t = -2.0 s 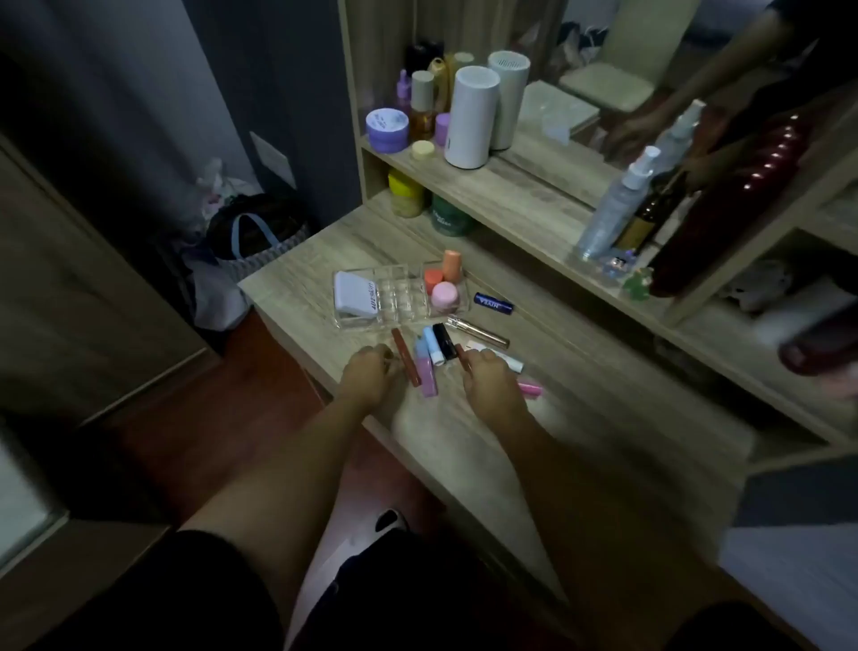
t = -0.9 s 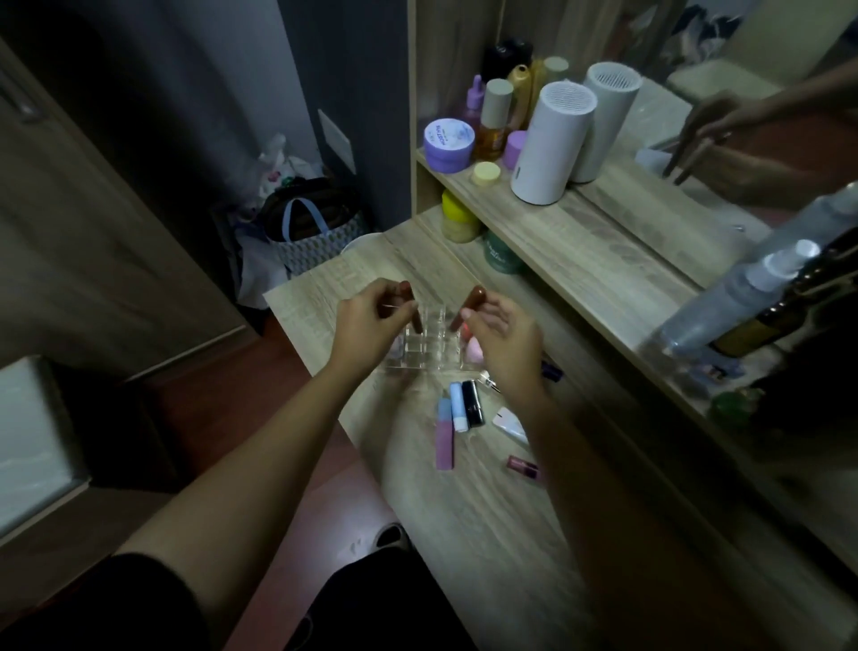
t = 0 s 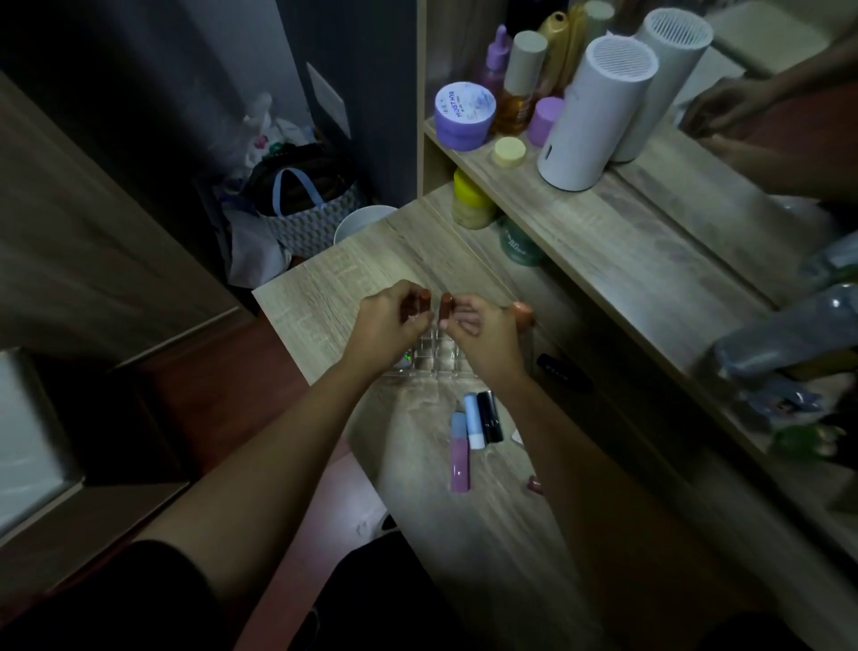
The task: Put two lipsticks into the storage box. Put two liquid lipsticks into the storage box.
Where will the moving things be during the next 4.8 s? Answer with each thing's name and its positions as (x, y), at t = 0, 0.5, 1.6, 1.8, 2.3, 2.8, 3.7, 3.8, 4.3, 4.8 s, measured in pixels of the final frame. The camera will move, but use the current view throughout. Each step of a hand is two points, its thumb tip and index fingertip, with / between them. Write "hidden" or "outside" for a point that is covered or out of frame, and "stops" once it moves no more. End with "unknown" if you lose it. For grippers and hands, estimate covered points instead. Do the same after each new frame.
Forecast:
pink liquid lipstick with blue cap: (459, 452) (459, 452) (456, 438) (447, 433) (412, 342) (421, 331) stops
liquid lipstick with silver cap: hidden hidden (529, 402) (527, 381) (491, 322) (471, 302) (471, 311) (471, 309) stops
hot pink liquid lipstick: (535, 485) (535, 485) (535, 485) (535, 485) (535, 485) (535, 485) (535, 485) (535, 485) (535, 485) (566, 497)
white lip balm squeeze tube: (517, 436) (517, 436) (517, 436) (517, 436) (517, 436) (517, 436) (517, 436) (517, 436) (517, 436) (540, 439)
left hand: (429, 313)/(424, 295) (422, 360)/(414, 344) (469, 461)/(455, 447) (448, 442)/(451, 424) (422, 339)/(422, 323) (430, 338)/(426, 322) (427, 339)/(412, 326) (428, 341)/(412, 324) (458, 391)/(445, 377) (545, 491)/(540, 463)
right hand: (443, 323)/(450, 299) (490, 369)/(492, 342) (542, 419)/(540, 412) (539, 416)/(534, 396) (487, 332)/(493, 311) (471, 313)/(473, 293) (474, 324)/(477, 303) (479, 326)/(482, 302) (552, 386)/(544, 362) (566, 470)/(561, 443)

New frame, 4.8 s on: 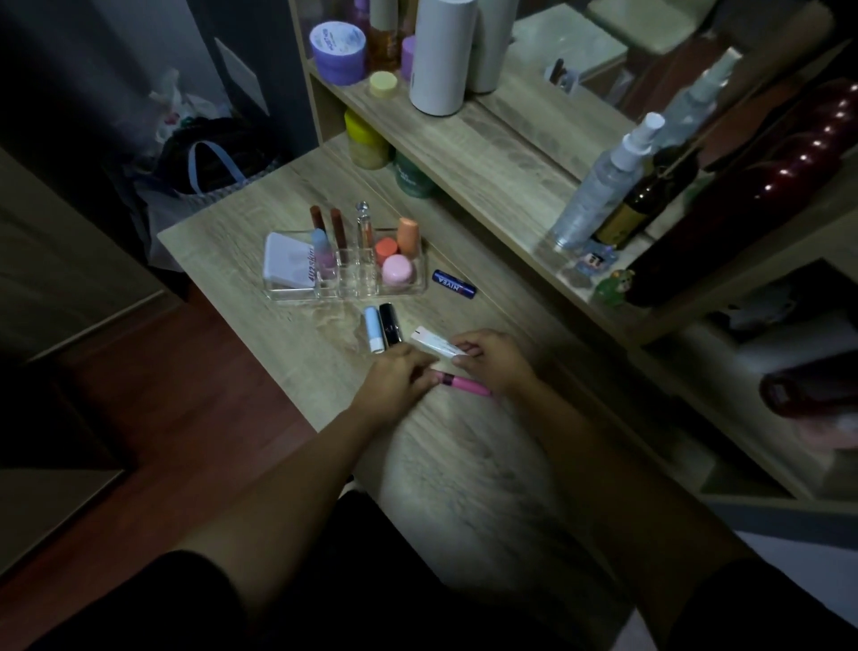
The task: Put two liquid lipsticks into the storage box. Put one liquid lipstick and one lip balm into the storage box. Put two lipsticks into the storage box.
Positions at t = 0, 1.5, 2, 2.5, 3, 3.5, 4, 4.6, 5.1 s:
hot pink liquid lipstick: (459, 383) (323, 254) (329, 252) (338, 259) (338, 256) (339, 245) stops
white lip balm squeeze tube: (440, 345) (390, 246) (373, 246) (372, 261) (365, 255) stops
light blue lip balm stick: (374, 329) (374, 329) (374, 329) (374, 329) (374, 329) (373, 327) (355, 338) (316, 261) (326, 274)
dark blue Nivea lip balm: (454, 283) (454, 283) (454, 283) (454, 283) (454, 283) (440, 282) (430, 310) (347, 260) (347, 270)
left hand: (436, 374)/(434, 356) (325, 230)/(329, 218) (330, 230)/(337, 227) (338, 245)/(336, 233) (340, 235)/(334, 222) (372, 331)/(378, 319) (361, 345)/(345, 328) (316, 268)/(307, 259) (326, 279)/(319, 273)
right hand: (457, 359)/(453, 341) (387, 244)/(385, 229) (370, 246)/(371, 236) (373, 259)/(375, 246) (372, 254)/(374, 238) (449, 296)/(444, 278) (432, 317)/(434, 304) (344, 275)/(348, 255) (345, 286)/(349, 263)

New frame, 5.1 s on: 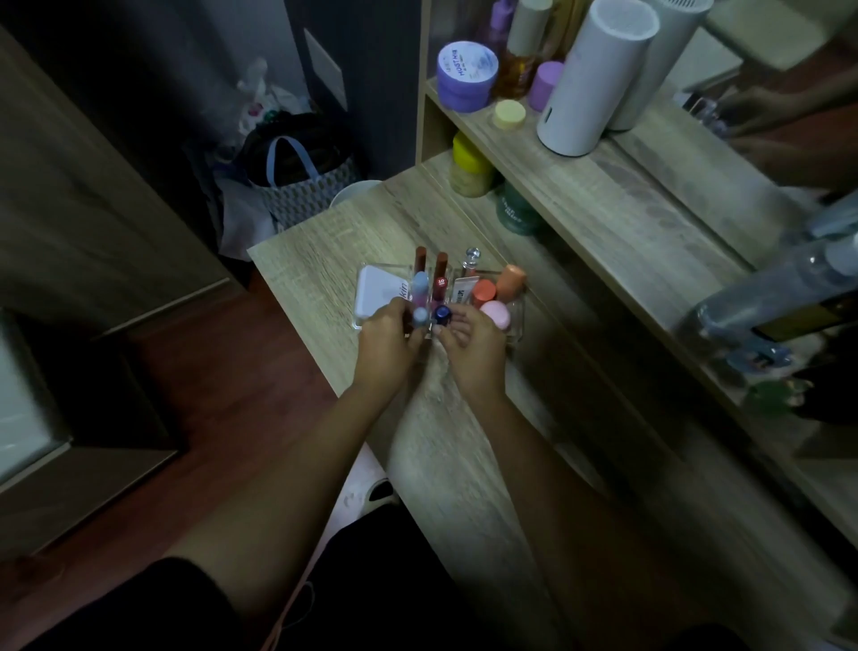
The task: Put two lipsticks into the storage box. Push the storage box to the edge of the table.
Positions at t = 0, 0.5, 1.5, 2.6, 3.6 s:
slim reddish-brown lipstick: (441, 263) (441, 263) (441, 263) (441, 263) (454, 276)
liquid lipstick with silver cap: (471, 262) (471, 262) (471, 262) (471, 262) (484, 277)
white lip balm squeeze tube: (463, 291) (463, 291) (463, 291) (463, 291) (473, 308)
black lipstick: hidden (480, 371) (464, 318) (461, 322) (467, 335)
clear plastic storage box: (436, 305) (436, 305) (436, 305) (436, 305) (448, 318)
left hand: (421, 324)/(414, 316) (424, 375)/(416, 369) (432, 397)/(417, 364) (375, 360)/(339, 338) (406, 341)/(390, 285)
right hand: (439, 333)/(445, 307) (471, 378)/(487, 361) (454, 330)/(470, 313) (471, 354)/(521, 330) (478, 363)/(526, 319)

